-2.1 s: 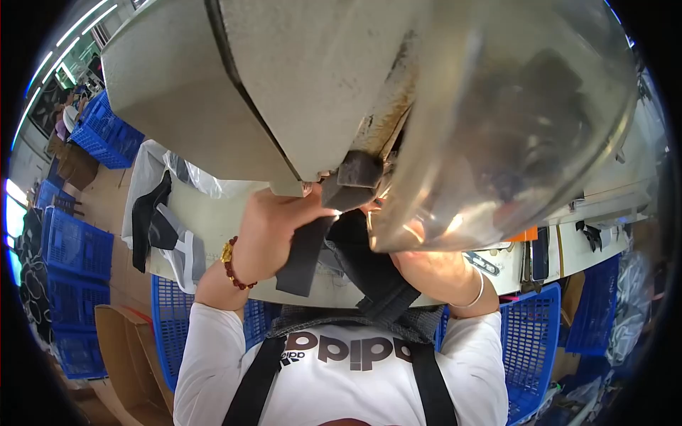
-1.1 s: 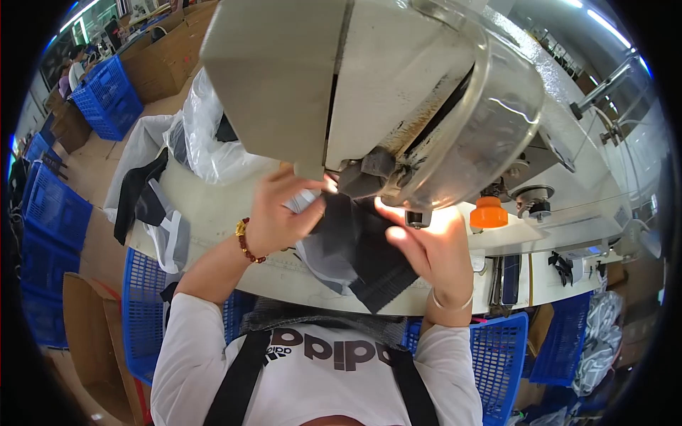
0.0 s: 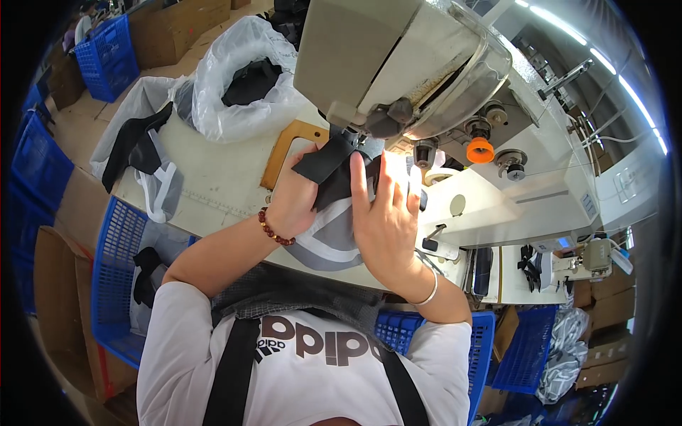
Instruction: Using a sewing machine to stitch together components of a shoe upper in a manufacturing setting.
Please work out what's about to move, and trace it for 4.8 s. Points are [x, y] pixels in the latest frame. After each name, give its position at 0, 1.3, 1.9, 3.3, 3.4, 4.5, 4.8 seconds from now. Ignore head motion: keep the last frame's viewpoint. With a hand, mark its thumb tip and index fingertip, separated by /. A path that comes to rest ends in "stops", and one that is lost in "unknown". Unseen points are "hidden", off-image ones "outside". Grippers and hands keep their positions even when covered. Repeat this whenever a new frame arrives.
black and grey mesh shoe upper: [336, 202] [361, 184] [350, 180] [350, 188] [353, 189] [379, 209] [367, 209]
left hand: [331, 149]/[344, 147] [371, 205]/[384, 185] [345, 154]/[356, 156] [344, 151]/[345, 169] [347, 151]/[345, 172] [348, 161]/[351, 155] [357, 166]/[352, 157]
right hand: [368, 195]/[364, 156] [365, 214]/[357, 180] [364, 196]/[354, 166] [379, 200]/[371, 169] [383, 199]/[374, 169] [394, 160]/[391, 137] [388, 156]/[385, 133]

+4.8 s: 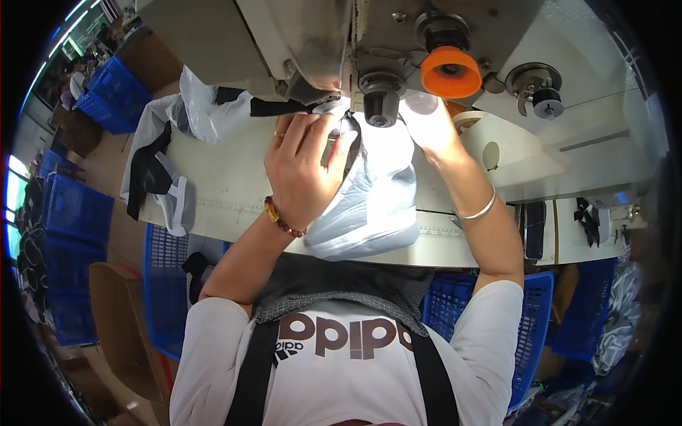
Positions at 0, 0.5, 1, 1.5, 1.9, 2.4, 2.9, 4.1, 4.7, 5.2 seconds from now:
black and grey mesh shoe upper: [373, 181] [363, 155] [340, 154] [351, 150] [350, 156] [345, 154] [341, 155] [342, 149] stops
metal thread snips: [460, 224] [460, 224] [460, 224] [460, 224] [460, 224] [464, 218] [352, 144] [324, 122] [319, 119] [338, 124]
left hand: [346, 134]/[332, 127] [326, 176]/[322, 144] [325, 173]/[331, 149] [334, 141]/[321, 144] [336, 137]/[317, 130] [322, 128]/[313, 129] [328, 131]/[318, 131] [339, 147]/[330, 136] [340, 149]/[330, 141] [339, 146]/[329, 143]
right hand: [388, 111]/[380, 85] [395, 129]/[395, 126] [351, 180]/[347, 206] [319, 197]/[312, 201] [331, 219]/[338, 209] [478, 231]/[478, 217] [393, 170]/[393, 143] [384, 151]/[364, 124] [386, 134]/[351, 118] [383, 145]/[368, 120]

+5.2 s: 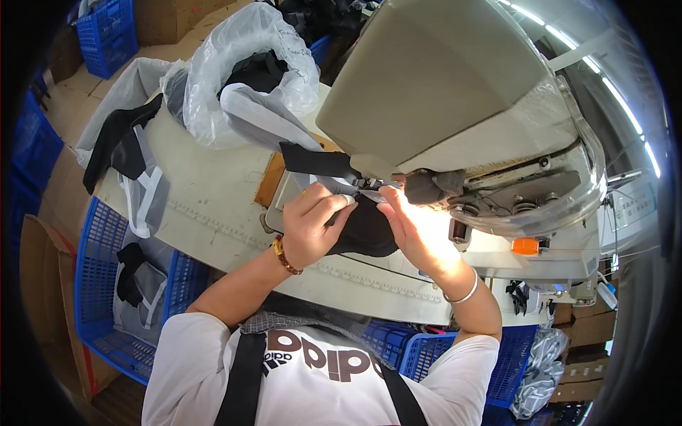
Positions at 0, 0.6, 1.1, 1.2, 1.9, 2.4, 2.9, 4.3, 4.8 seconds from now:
black and grey mesh shoe upper: [360, 211] [359, 211] [357, 211] [357, 209] [357, 207] [356, 215] [339, 218] [371, 220] [375, 215]
metal thread snips: [375, 195] [376, 196] [373, 193] [372, 192] [411, 271] [417, 281] [432, 288] stops
left hand: [351, 205]/[348, 202] [348, 202]/[346, 195] [345, 196]/[345, 191] [345, 196]/[346, 191] [349, 208]/[338, 187] [343, 183]/[337, 182] [340, 190]/[337, 167] [350, 270]/[345, 248] [385, 266]/[393, 245]
right hand: [383, 212]/[383, 189] [387, 208]/[384, 187] [396, 206]/[382, 182] [403, 197]/[381, 180] [385, 274]/[406, 252] [411, 287]/[421, 278] [348, 239]/[354, 230] [384, 229]/[386, 196] [373, 238]/[369, 204]

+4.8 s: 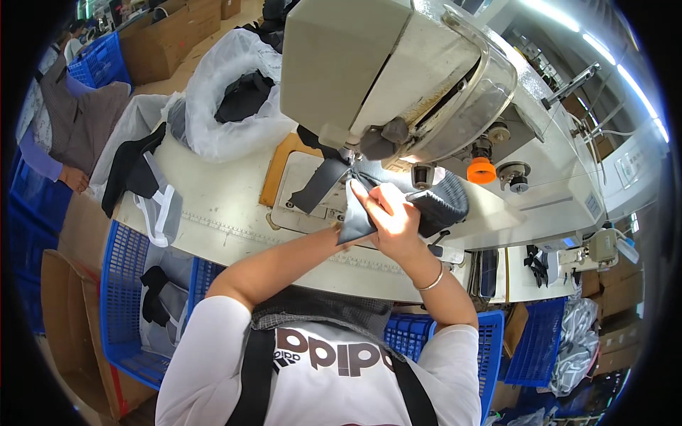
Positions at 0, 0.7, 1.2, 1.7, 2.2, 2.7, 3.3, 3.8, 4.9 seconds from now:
black and grey mesh shoe upper: [368, 197] [347, 205] [336, 201] [330, 202] [332, 207] [335, 222] [343, 224] [345, 222] [339, 212]
left hand: [388, 246]/[392, 226] [328, 189]/[339, 182] [324, 172]/[334, 165] [319, 183]/[337, 167] [311, 190]/[335, 175] [322, 202]/[332, 193] [326, 198]/[327, 192] [311, 192]/[330, 173] [310, 191]/[332, 179]
right hand: [368, 217]/[356, 184] [364, 207]/[359, 184] [352, 211]/[351, 187] [351, 206]/[351, 185] [356, 211]/[353, 189] [362, 208]/[353, 188] [370, 216]/[365, 202] [372, 220]/[369, 205] [364, 208]/[354, 210]

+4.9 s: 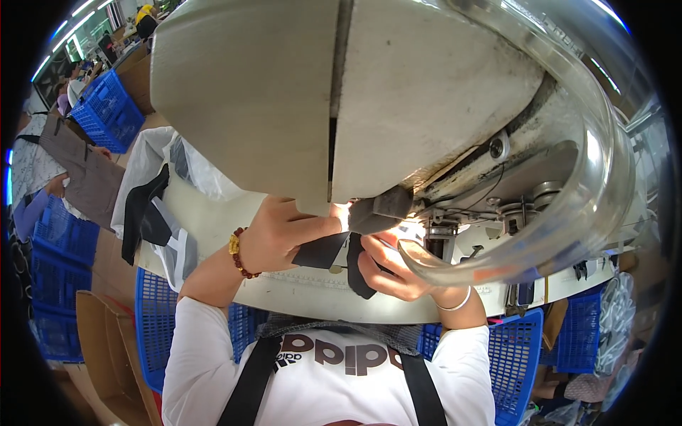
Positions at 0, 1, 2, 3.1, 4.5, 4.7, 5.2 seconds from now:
black and grey mesh shoe upper: [352, 256] [364, 266] [364, 237] [360, 239] [349, 220] [355, 222] [388, 204]
metal thread snips: [472, 287] [472, 287] [472, 287] [472, 287] [472, 287] [466, 279] [460, 272]
left hand: [317, 235]/[337, 224] [342, 248]/[347, 246] [329, 224]/[336, 217] [341, 243]/[343, 240] [341, 210]/[348, 203] [335, 217]/[341, 213] [333, 169]/[339, 159]
right hand: [382, 243]/[370, 249] [399, 250]/[389, 239] [404, 232]/[403, 214] [383, 244]/[377, 240] [396, 221]/[385, 203] [412, 240]/[399, 224] [470, 280]/[473, 266]

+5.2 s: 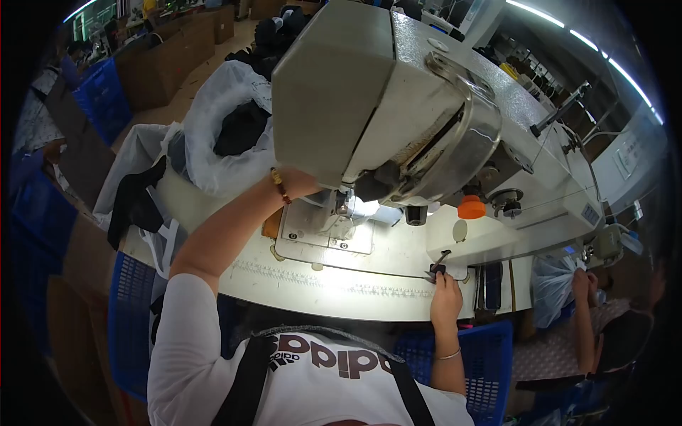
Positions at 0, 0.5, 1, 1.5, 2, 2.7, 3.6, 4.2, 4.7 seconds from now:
black and grey mesh shoe upper: [368, 211] [273, 203] [265, 203] [138, 348] [134, 322] [139, 328] [164, 330] [158, 333] [158, 333]
metal thread snips: [430, 277] [385, 255] [352, 213] [395, 286] [443, 280] [426, 296] stops
left hand: [322, 177]/[328, 169] [290, 219]/[299, 202] [292, 215]/[294, 208] [83, 301]/[87, 297] [97, 307]/[95, 303] [95, 320]/[94, 319] [142, 321]/[136, 308] [199, 342]/[198, 333] [50, 224]/[41, 216]
right hand: [440, 286]/[442, 273] [377, 263]/[388, 247] [353, 220]/[365, 208] [390, 288]/[394, 276] [435, 280]/[441, 274] [185, 333]/[187, 320] [211, 309]/[223, 317] [212, 337]/[213, 333] [274, 289]/[274, 292]

